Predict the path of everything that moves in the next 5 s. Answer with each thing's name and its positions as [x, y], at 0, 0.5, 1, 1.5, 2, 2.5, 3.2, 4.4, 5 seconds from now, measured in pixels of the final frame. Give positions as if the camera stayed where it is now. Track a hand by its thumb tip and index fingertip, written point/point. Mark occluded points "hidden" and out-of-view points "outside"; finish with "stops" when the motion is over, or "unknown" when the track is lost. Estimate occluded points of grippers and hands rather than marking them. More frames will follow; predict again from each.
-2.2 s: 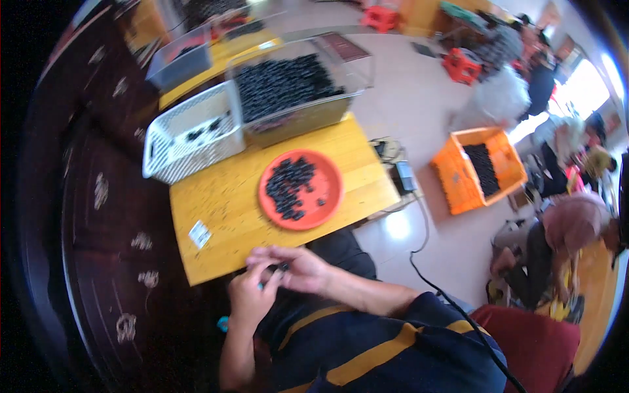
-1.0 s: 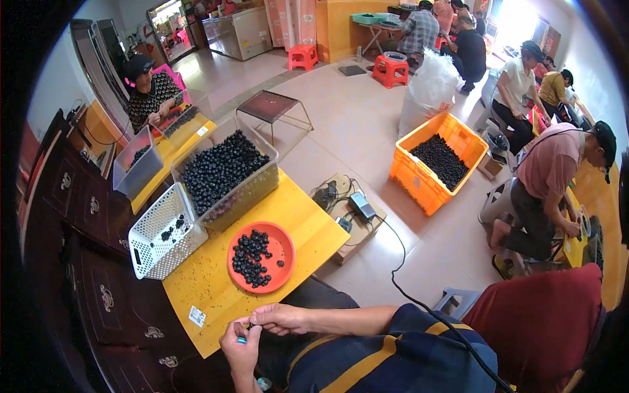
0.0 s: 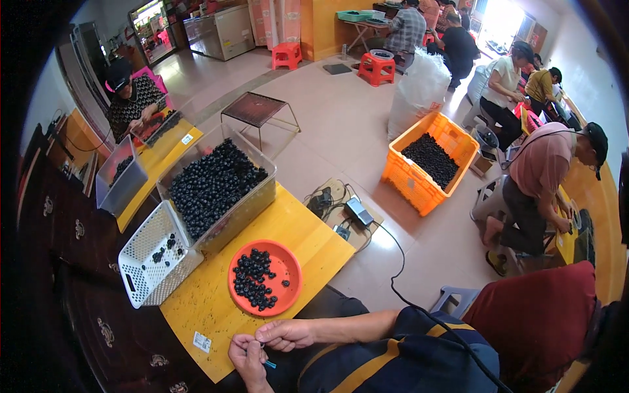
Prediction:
small knife with teal handle: [265, 362] [265, 356] [267, 359] [268, 367] [266, 372] [249, 359] [256, 353] [252, 340] [146, 273]
small black plastic part: hidden hidden hidden hidden hidden hidden [262, 343] [257, 332] hidden
left hand: [255, 340]/[251, 341] [258, 339]/[252, 337] [250, 338]/[250, 341] [251, 350]/[250, 348] [250, 355]/[248, 354] [257, 347]/[254, 344] [269, 344]/[255, 344] [260, 334]/[249, 333] [158, 270]/[155, 275]
right hand: [258, 333]/[268, 338] [259, 329]/[270, 333] [257, 333]/[266, 340] [254, 343]/[263, 350] [249, 350]/[258, 356] [257, 338]/[264, 341] [263, 334]/[262, 341] [257, 326]/[260, 331] [266, 325]/[259, 332]

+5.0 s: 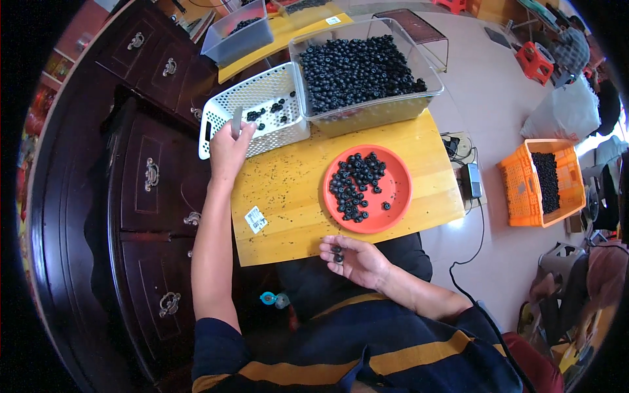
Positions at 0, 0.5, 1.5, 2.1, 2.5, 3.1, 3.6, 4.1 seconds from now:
small knife with teal handle: [236, 125] [308, 251] [301, 260] [301, 258] [318, 255] [325, 250] [316, 253] [310, 228]
small black plastic part: [336, 250] [329, 246] [323, 251] [328, 250] [329, 251] [334, 246] [330, 245] hidden
left hand: [252, 127]/[244, 131] [325, 251]/[321, 243] [322, 256]/[321, 245] [317, 249]/[317, 248] [337, 254]/[322, 249] [339, 252]/[322, 252] [336, 249]/[324, 242] [324, 232]/[317, 222]
right hand: [339, 237]/[327, 240] [342, 228]/[320, 237] [329, 244]/[316, 249] [334, 241]/[337, 250] [332, 241]/[333, 249] [335, 244]/[336, 245] [337, 236]/[335, 244] [339, 233]/[330, 240]

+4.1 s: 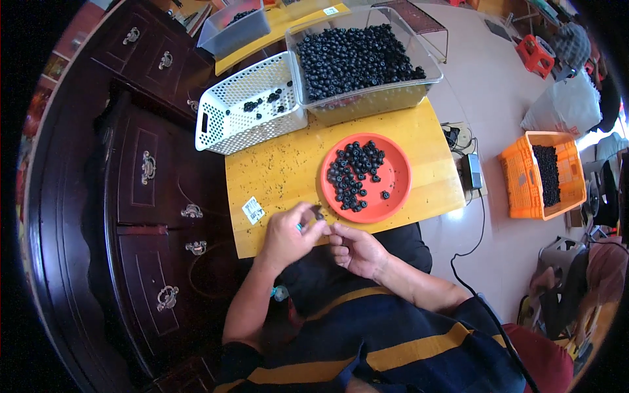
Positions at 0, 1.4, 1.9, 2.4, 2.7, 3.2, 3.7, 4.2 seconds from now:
small knife with teal handle: [308, 218] [327, 253] [304, 253] [295, 250] [313, 261] [321, 253] [329, 247] hidden
left hand: [322, 222]/[314, 212] [335, 260]/[334, 243] [322, 255]/[316, 251] [316, 250]/[318, 251] [336, 261]/[319, 252] [337, 257]/[316, 253] [335, 253]/[319, 247] [333, 249]/[319, 239]
right hand: [337, 224]/[328, 231] [336, 223]/[313, 231] [326, 241]/[318, 248] [329, 244]/[325, 254] [330, 240]/[325, 248] [330, 242]/[325, 246] [330, 240]/[326, 242] [333, 231]/[325, 241]

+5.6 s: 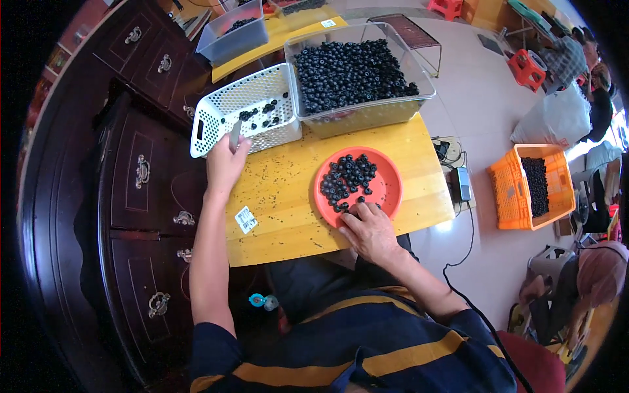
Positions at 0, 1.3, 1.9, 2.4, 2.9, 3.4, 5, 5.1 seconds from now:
small knife with teal handle: [235, 136] [267, 267] [275, 274] [302, 286] [319, 280] [298, 286] [307, 285] [307, 284]
handful of small black plastic parts: hidden hidden [370, 190] [336, 264] [328, 274] hidden hidden hidden
left hand: [248, 143]/[240, 145] [281, 269]/[277, 272] [288, 274]/[283, 281] [316, 284]/[310, 278] [326, 280]/[319, 271] [312, 281]/[304, 275] [324, 287]/[304, 284] [324, 287]/[304, 285]
right hand: [344, 230]/[346, 219] [354, 196]/[364, 186] [373, 176]/[367, 184] [341, 238]/[315, 247] [327, 252]/[307, 260] [321, 261]/[317, 272] [318, 272]/[316, 280] [318, 272]/[316, 279]

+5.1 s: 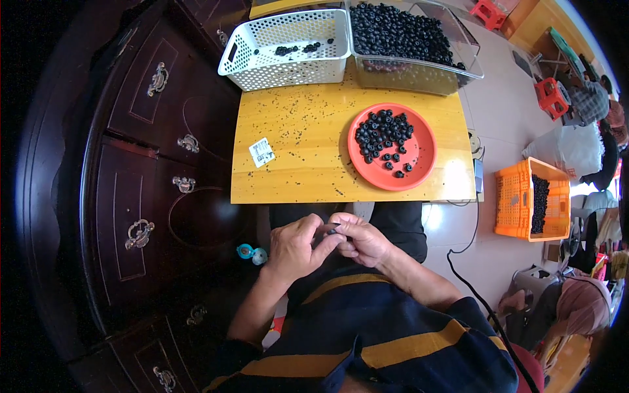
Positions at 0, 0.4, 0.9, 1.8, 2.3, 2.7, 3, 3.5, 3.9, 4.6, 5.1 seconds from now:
small knife with teal handle: [323, 232] [331, 227] [315, 221] [264, 60] [300, 213] [296, 252] [308, 252] [313, 246] [312, 250] [319, 254] [333, 244]
small black plastic part: [332, 232] [337, 227] [328, 212] hidden hidden hidden hidden hidden hidden hidden hidden
left hand: [342, 237]/[319, 232] [340, 233]/[319, 231] [330, 219]/[321, 209] [282, 67]/[271, 69] [320, 224]/[318, 218] [319, 250]/[322, 241] [333, 254]/[338, 244] [336, 233]/[331, 228] [334, 249]/[320, 243] [339, 261]/[318, 251] [340, 250]/[320, 246]
right hand: [337, 220]/[332, 229] [336, 214]/[333, 225] [336, 209]/[330, 220] [357, 202]/[344, 208] [344, 212]/[331, 218] [326, 240]/[312, 225] [334, 248]/[312, 238] [343, 222]/[340, 233] [342, 232]/[339, 246] [335, 241]/[340, 254] [336, 231]/[339, 245]

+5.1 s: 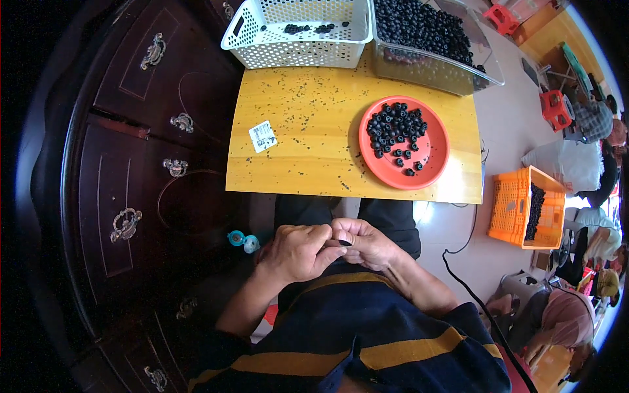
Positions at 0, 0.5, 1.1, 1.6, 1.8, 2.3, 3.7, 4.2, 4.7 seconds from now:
small knife with teal handle: [336, 243] [325, 237] [315, 235] [265, 99] [267, 29] [319, 97] [349, 234] [318, 224] [333, 234]
small black plastic part: [337, 244] [339, 236] [332, 231] hidden hidden hidden hidden hidden hidden
small black plastic part: hidden hidden hidden hidden hidden [382, 198] [359, 220] [337, 217] [350, 225]
handful of small black plastic parts: hidden hidden hidden [364, 216] [368, 219] [385, 211] [370, 230] hidden hidden
left hand: [344, 250]/[322, 244] [350, 243]/[326, 232] [340, 236]/[326, 225] [286, 109]/[270, 103] [281, 42]/[264, 41] [342, 110]/[334, 100] [368, 230]/[369, 217] [339, 225]/[336, 210] [351, 231]/[348, 216]
right hand: [341, 230]/[343, 244] [349, 224]/[345, 235] [338, 218]/[340, 231] [357, 189]/[346, 204] [365, 191]/[349, 200] [395, 175]/[362, 174] [371, 196]/[347, 198] [388, 188]/[379, 194] [356, 212]/[351, 228]

